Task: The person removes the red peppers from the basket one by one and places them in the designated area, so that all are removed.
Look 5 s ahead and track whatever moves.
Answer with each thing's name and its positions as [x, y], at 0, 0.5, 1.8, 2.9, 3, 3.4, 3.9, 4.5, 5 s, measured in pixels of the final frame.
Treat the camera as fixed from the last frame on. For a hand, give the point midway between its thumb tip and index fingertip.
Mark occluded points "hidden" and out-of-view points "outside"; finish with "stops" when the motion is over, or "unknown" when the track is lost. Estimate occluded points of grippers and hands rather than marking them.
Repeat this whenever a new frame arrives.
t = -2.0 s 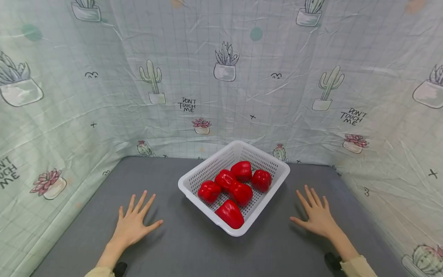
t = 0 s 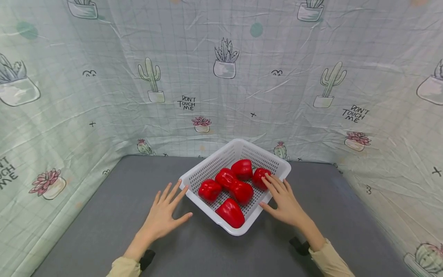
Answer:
red bell pepper: [242, 192] [242, 192] [242, 192] [239, 190] [239, 190] [240, 187] [243, 181] [256, 181] [274, 180]
left hand: [188, 201] [193, 193] [192, 183] unknown
right hand: [260, 193] [251, 191] [239, 188] [237, 191] [237, 191] [237, 188] [239, 182] [253, 182] [268, 180]

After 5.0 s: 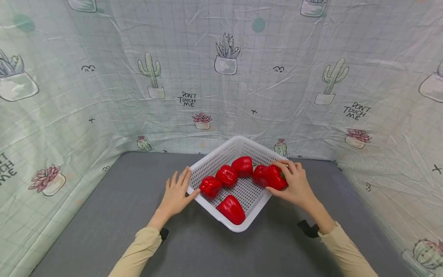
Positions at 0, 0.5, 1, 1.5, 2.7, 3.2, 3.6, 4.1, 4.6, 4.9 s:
red bell pepper: [276, 178] [287, 178] [298, 176] [303, 175] stops
right hand: [270, 178] [283, 176] [296, 176] [301, 174] [302, 169] [298, 169] stops

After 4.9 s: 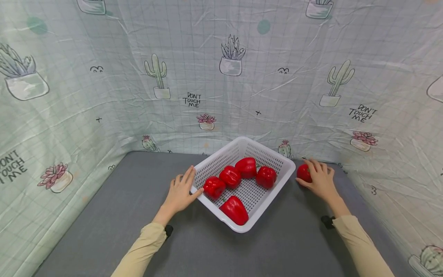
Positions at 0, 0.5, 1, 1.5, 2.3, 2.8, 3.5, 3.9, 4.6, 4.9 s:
right hand: [300, 171] [292, 170] [276, 170] [263, 168] [257, 167] [257, 171] stops

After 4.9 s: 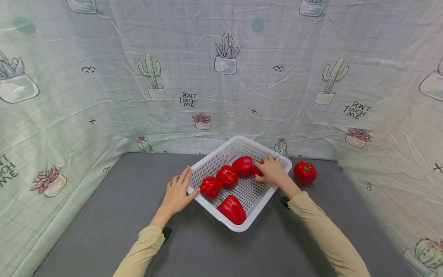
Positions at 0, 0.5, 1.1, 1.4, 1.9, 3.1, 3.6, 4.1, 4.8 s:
red bell pepper: [260, 172] [261, 169] [265, 167] [269, 169] [276, 172] [299, 182] [313, 187] [321, 187] [328, 180]
right hand: [254, 171] [254, 169] [257, 169] [259, 172] [268, 174] [297, 181] [313, 185] [322, 184] [329, 175]

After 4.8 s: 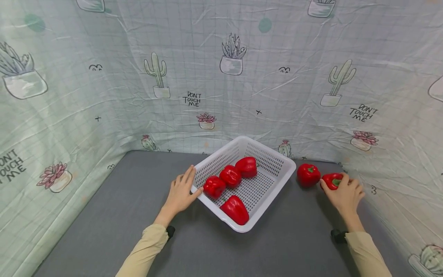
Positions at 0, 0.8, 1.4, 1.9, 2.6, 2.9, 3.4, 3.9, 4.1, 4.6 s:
right hand: [334, 178] [334, 172] [330, 171] [328, 176] [324, 177] [324, 177] [326, 177] [320, 177] [313, 178] [290, 183]

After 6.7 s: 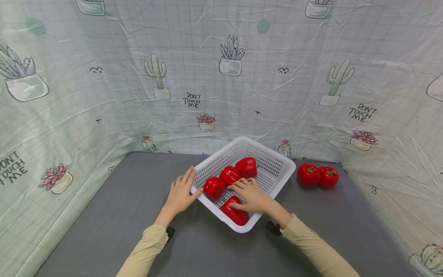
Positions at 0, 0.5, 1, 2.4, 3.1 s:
red bell pepper: [235, 211] [235, 211] [236, 211] [238, 200] [245, 195]
right hand: [228, 199] [227, 208] [228, 207] [232, 202] [239, 198]

